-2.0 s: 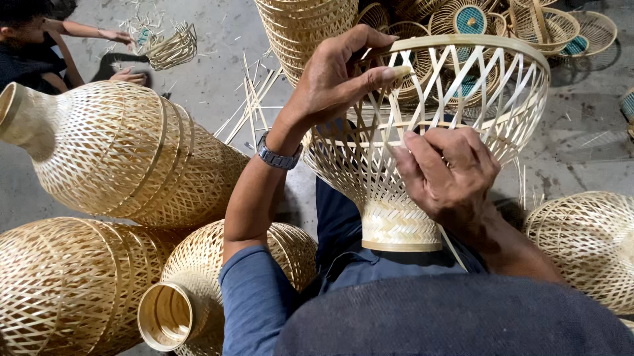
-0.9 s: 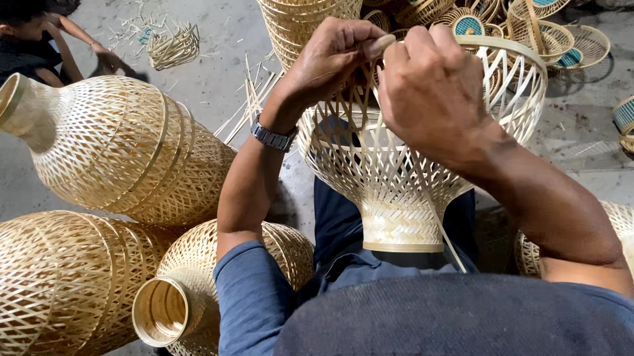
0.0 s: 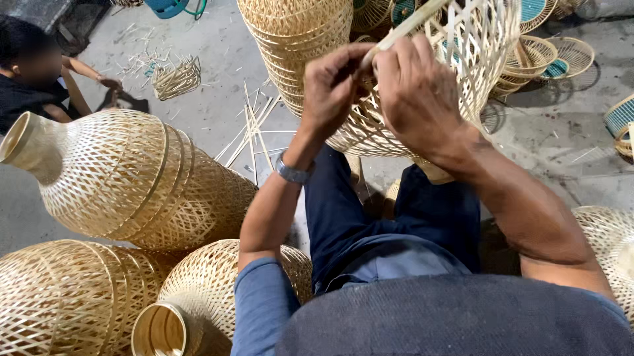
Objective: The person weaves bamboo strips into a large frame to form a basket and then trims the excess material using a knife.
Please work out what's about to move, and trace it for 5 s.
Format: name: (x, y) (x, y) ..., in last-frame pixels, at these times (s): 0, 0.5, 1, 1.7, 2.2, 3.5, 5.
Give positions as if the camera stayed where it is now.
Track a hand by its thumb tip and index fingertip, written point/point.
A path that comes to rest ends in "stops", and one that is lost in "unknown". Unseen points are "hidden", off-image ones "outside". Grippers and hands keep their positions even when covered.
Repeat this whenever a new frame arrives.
unfinished open-weave bamboo basket frame: (431, 84) (430, 96) (432, 97) (426, 132) (423, 134) (429, 141) (407, 124)
left hand: (369, 58)/(377, 47) (344, 96)/(343, 84) (329, 116)/(328, 103) (328, 148)/(331, 139) (347, 155)/(350, 148) (338, 163)/(340, 149) (318, 141)/(322, 130)
right hand: (380, 62)/(384, 64) (493, 103)/(521, 85) (512, 127)/(557, 105) (501, 142)/(542, 116) (444, 178)/(453, 157) (380, 175)/(389, 169) (430, 146)/(436, 144)

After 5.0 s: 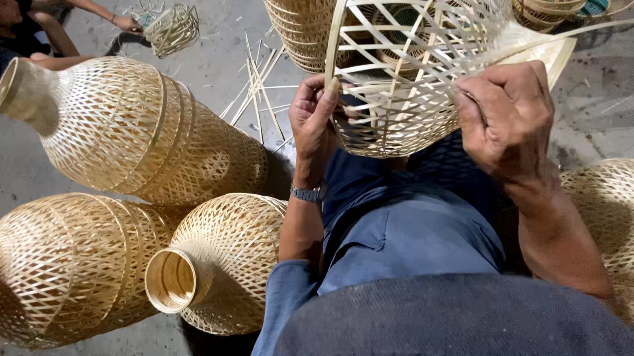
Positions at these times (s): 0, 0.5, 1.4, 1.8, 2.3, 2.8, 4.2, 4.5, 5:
unfinished open-weave bamboo basket frame: (431, 64) (455, 68) (452, 73) (457, 71) (455, 71) (450, 77) (441, 97) (431, 110) (452, 82)
left hand: (330, 88)/(334, 77) (353, 97)/(356, 83) (352, 94)/(355, 82) (356, 95)/(359, 81) (365, 96)/(370, 81) (356, 82)/(359, 71) (389, 43)/(391, 32) (398, 56)/(400, 50) (354, 38)/(359, 24)
right hand: (456, 90)/(463, 87) (417, 92)/(413, 89) (413, 100)/(421, 92) (401, 109)/(416, 107) (417, 104)/(427, 109) (434, 95)/(441, 93) (453, 91)/(458, 80) (475, 40)/(480, 34) (463, 116)/(473, 112)

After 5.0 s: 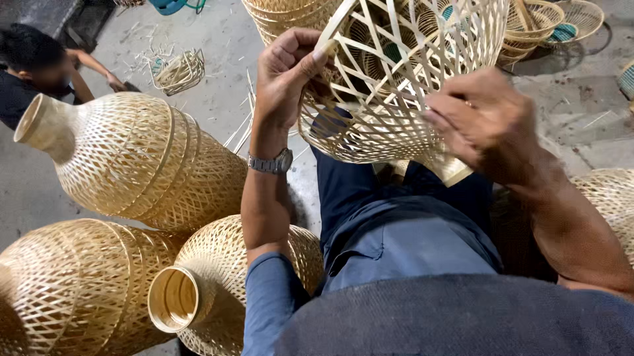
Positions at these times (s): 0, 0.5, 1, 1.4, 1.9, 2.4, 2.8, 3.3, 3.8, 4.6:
unfinished open-weave bamboo basket frame: (408, 84) (415, 85) (421, 71) (413, 60) (414, 55) (408, 45) (405, 44) (400, 47) (410, 36) (420, 39)
left hand: (323, 52)/(327, 41) (320, 58)/(328, 49) (329, 68)/(335, 58) (323, 69)/(328, 60) (315, 82)/(303, 62) (354, 79)/(347, 69) (349, 79)/(345, 64) (365, 95)/(356, 73) (377, 76)/(363, 52) (374, 80)/(369, 57)
right hand: (422, 112)/(430, 109) (400, 97)/(416, 94) (406, 82)/(419, 83) (461, 83)/(475, 70) (468, 90)/(480, 99) (447, 87)/(472, 103) (447, 89)/(470, 105) (449, 93)/(476, 106) (439, 87)/(467, 105) (441, 89)/(469, 106)

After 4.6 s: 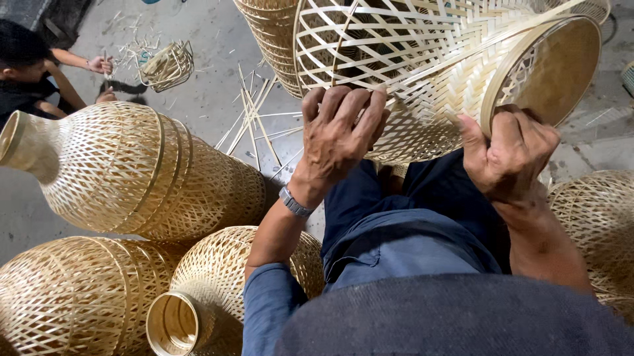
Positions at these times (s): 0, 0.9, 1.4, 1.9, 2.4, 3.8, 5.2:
unfinished open-weave bamboo basket frame: (436, 67) (445, 82) (442, 84) (445, 69) (436, 80) (432, 85) (451, 77)
left hand: (385, 111)/(381, 89) (380, 139)/(389, 106) (383, 143)/(380, 118) (324, 134)/(282, 123) (313, 116)/(310, 95) (315, 123)/(312, 103) (348, 105)/(352, 90)
right hand: (459, 119)/(489, 137) (469, 134)/(506, 150) (463, 133)/(501, 153) (490, 117)/(516, 137) (514, 119)/(526, 129) (508, 123)/(516, 120) (507, 112)/(505, 110)

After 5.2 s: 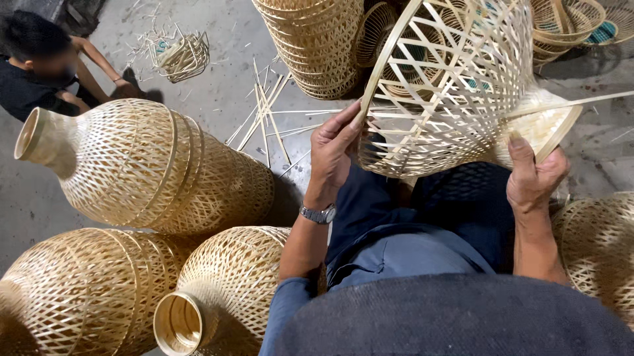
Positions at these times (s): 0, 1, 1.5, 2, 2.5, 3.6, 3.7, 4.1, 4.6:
unfinished open-weave bamboo basket frame: (461, 97) (440, 70) (444, 65) (443, 68) (441, 62) (449, 58) stops
left hand: (357, 120)/(361, 105) (355, 93)/(361, 78) (364, 81)/(370, 62) (350, 66)/(366, 53) (359, 71)/(357, 43) (365, 83)/(355, 46) (363, 82)/(353, 45) (347, 77)/(348, 47) (352, 83)/(353, 62)
right hand: (516, 133)/(515, 131) (496, 111)/(497, 106) (502, 108)/(503, 100) (508, 102)/(514, 86) (508, 94)/(509, 89) (515, 88)/(513, 88) (513, 89)/(512, 87) (515, 91)/(517, 79) (513, 93)/(515, 82)

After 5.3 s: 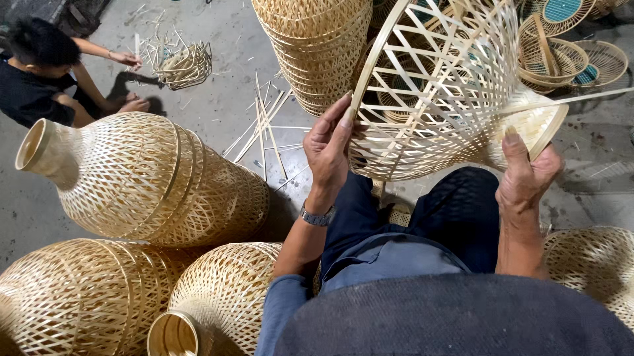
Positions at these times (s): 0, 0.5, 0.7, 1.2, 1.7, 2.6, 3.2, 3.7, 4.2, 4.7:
unfinished open-weave bamboo basket frame: (451, 91) (449, 96) (446, 95) (439, 94) (444, 94) (442, 99) (448, 104) (448, 111) (442, 118) (438, 116)
left hand: (345, 121)/(344, 99) (356, 120)/(347, 99) (357, 118)/(343, 99) (351, 108)/(338, 86) (393, 129)/(363, 80) (345, 112)/(348, 98) (352, 125)/(363, 104) (358, 131)/(362, 110) (360, 119)/(375, 105) (370, 125)/(384, 110)
right hand: (510, 134)/(517, 119) (504, 138)/(510, 124) (497, 139)/(506, 124) (491, 133)/(493, 124) (493, 132)/(495, 123) (501, 130)/(503, 124) (506, 147)/(509, 134) (502, 152)/(511, 136) (500, 161)/(502, 150) (457, 165)/(456, 160)

